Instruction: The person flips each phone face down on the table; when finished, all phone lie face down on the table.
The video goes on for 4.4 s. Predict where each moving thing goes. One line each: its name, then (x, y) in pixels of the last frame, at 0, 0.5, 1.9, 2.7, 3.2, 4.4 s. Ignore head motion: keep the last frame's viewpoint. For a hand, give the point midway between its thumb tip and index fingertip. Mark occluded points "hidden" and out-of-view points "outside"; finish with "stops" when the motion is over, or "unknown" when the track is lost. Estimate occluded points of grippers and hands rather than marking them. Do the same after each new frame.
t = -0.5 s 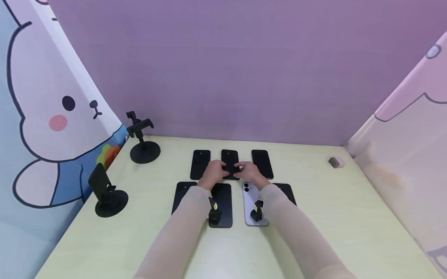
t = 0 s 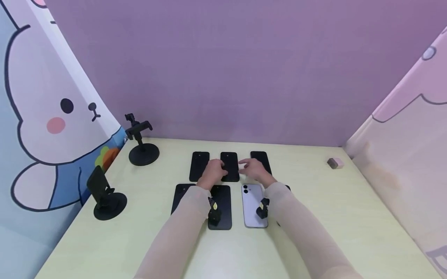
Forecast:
left hand: (226, 168) (252, 169) (257, 172) (263, 168) (263, 164) (257, 167)
right hand: (238, 168) (263, 167) (266, 167) (267, 161) (265, 162) (262, 171)

